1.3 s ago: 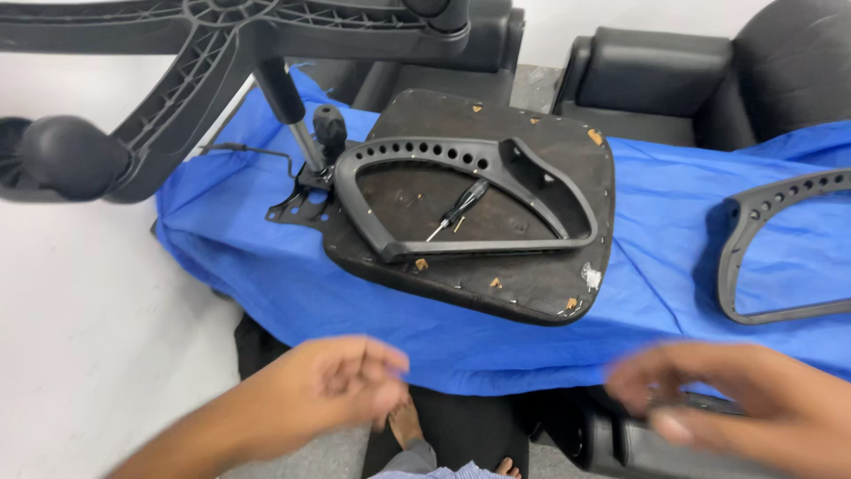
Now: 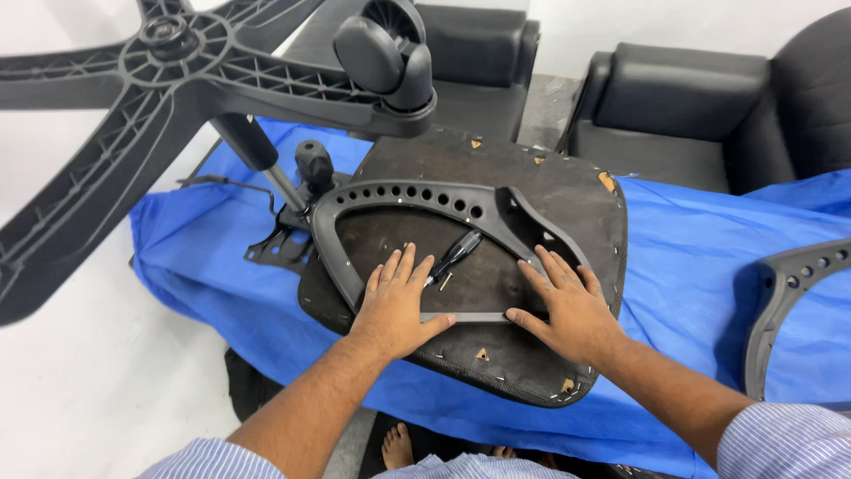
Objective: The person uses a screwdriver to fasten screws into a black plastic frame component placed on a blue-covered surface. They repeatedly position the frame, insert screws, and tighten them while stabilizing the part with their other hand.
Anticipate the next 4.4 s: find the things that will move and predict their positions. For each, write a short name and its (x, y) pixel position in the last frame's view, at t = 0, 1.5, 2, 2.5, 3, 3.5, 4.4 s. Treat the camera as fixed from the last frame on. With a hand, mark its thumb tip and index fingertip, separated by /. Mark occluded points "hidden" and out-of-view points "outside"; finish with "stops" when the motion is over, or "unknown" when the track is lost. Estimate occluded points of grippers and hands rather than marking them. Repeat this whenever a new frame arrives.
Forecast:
black-handled screwdriver: (453, 257) (443, 252) (504, 258) (540, 251) (541, 270) (554, 258) (467, 280)
left hand: (450, 322)/(426, 255) (412, 282)/(406, 279) (453, 274)/(450, 271) (366, 293)/(347, 269) (361, 287)/(348, 289) (369, 298)/(361, 305) (384, 324)/(365, 296)
right hand: (510, 316)/(523, 260) (468, 301)/(483, 269) (520, 238)/(514, 253) (559, 238)/(559, 242) (561, 260)/(559, 260) (581, 243)/(575, 248) (473, 273)/(476, 262)

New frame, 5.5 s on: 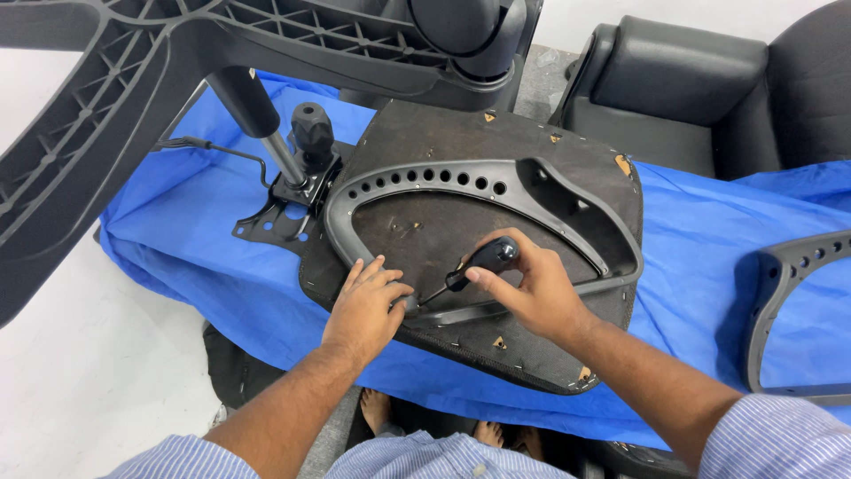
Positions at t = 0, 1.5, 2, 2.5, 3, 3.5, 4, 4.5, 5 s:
black-handled screwdriver: (472, 270) (441, 262) (432, 256) (437, 257) (450, 258) (441, 265) (438, 269) (442, 275) (438, 280)
left hand: (402, 304)/(407, 290) (414, 312)/(417, 303) (415, 312)/(416, 302) (416, 313)/(415, 302) (417, 328)/(408, 293) (424, 339)/(412, 296) (425, 340)/(412, 294) (427, 334)/(410, 289) (428, 333)/(411, 289)
right hand: (472, 276)/(478, 254) (434, 263)/(440, 239) (426, 266)/(416, 241) (424, 260)/(425, 247) (450, 269)/(443, 253) (434, 279)/(434, 261) (443, 289)/(435, 265) (454, 276)/(453, 261) (441, 279)/(451, 272)

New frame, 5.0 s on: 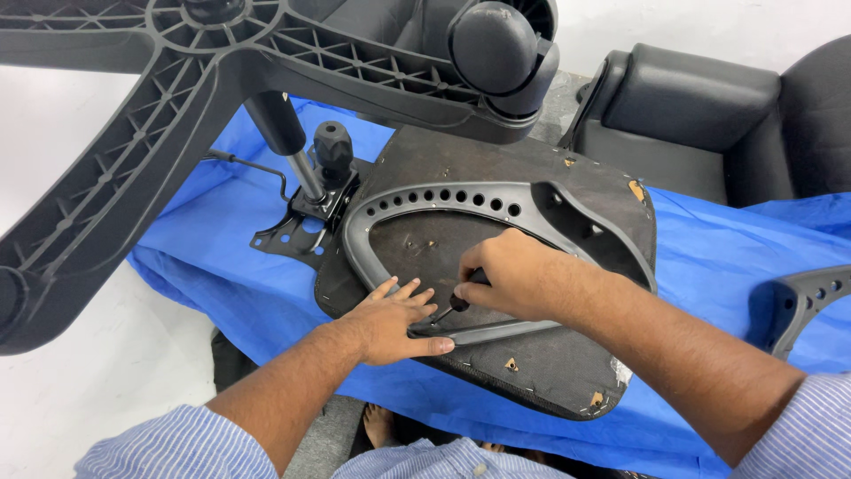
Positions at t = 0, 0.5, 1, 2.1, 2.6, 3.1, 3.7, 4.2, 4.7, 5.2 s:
left hand: (448, 350)/(429, 304) (448, 350)/(429, 305) (449, 350)/(428, 305) (447, 349)/(429, 306) (441, 360)/(420, 314) (442, 362)/(421, 320) (441, 362)/(422, 320) stops
right hand: (466, 297)/(474, 290) (465, 298)/(463, 287) (462, 287)/(468, 281) (474, 296)/(476, 279) (464, 295)/(480, 272) (456, 313)/(470, 287) (458, 277)/(466, 269) (460, 274)/(468, 260) (462, 298)/(467, 278) (464, 279)/(480, 267)

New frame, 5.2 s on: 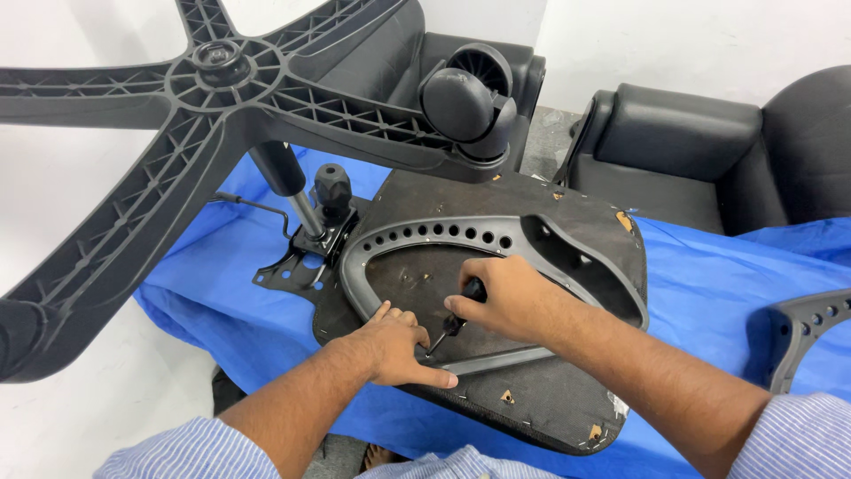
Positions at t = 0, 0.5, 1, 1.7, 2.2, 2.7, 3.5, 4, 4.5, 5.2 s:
left hand: (451, 387)/(423, 346) (449, 390)/(424, 335) (449, 390)/(423, 322) stops
right hand: (450, 307)/(467, 296) (453, 322)/(463, 300) (458, 323)/(464, 304) (453, 317)/(466, 296) (447, 293)/(468, 273) (447, 315)/(456, 289) (450, 301)/(461, 297) (460, 318)/(462, 305) (450, 299)/(459, 289) (456, 323)/(456, 303)

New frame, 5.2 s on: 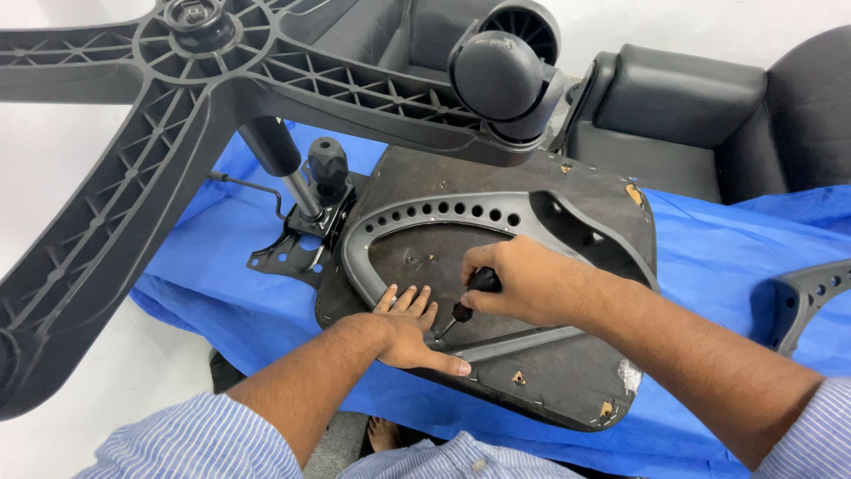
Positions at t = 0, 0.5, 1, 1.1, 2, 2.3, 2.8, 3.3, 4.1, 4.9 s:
right hand: (471, 307)/(470, 286) (472, 280)/(481, 269) (464, 303)/(478, 290) (463, 313)/(472, 295) (464, 304)/(479, 291) (461, 300)/(481, 278) (458, 324)/(465, 301) (465, 293)/(481, 288) (475, 302)/(486, 290) (459, 291)/(472, 281)

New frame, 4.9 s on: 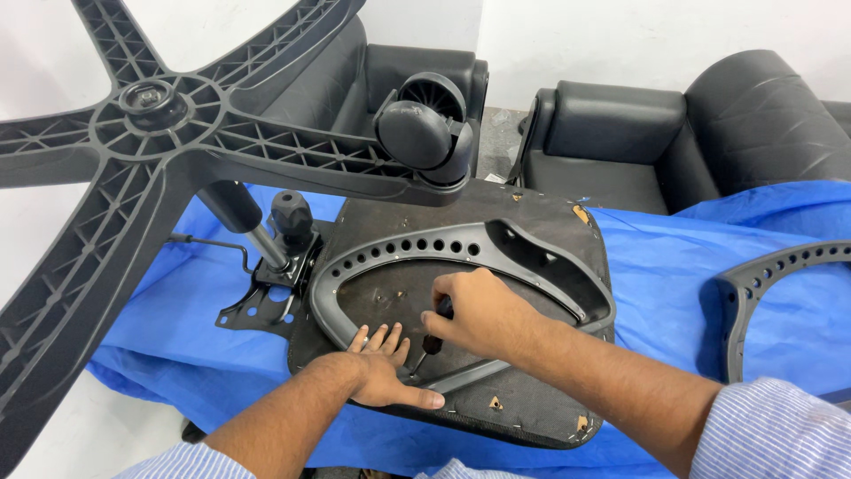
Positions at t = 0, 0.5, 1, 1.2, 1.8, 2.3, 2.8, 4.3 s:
right hand: (427, 322)/(439, 310) (423, 331)/(440, 321) (439, 353)/(441, 334) (440, 333)/(444, 319) (445, 351)/(442, 325) (431, 333)/(435, 306) (416, 321)/(423, 311) (418, 301)/(414, 298)

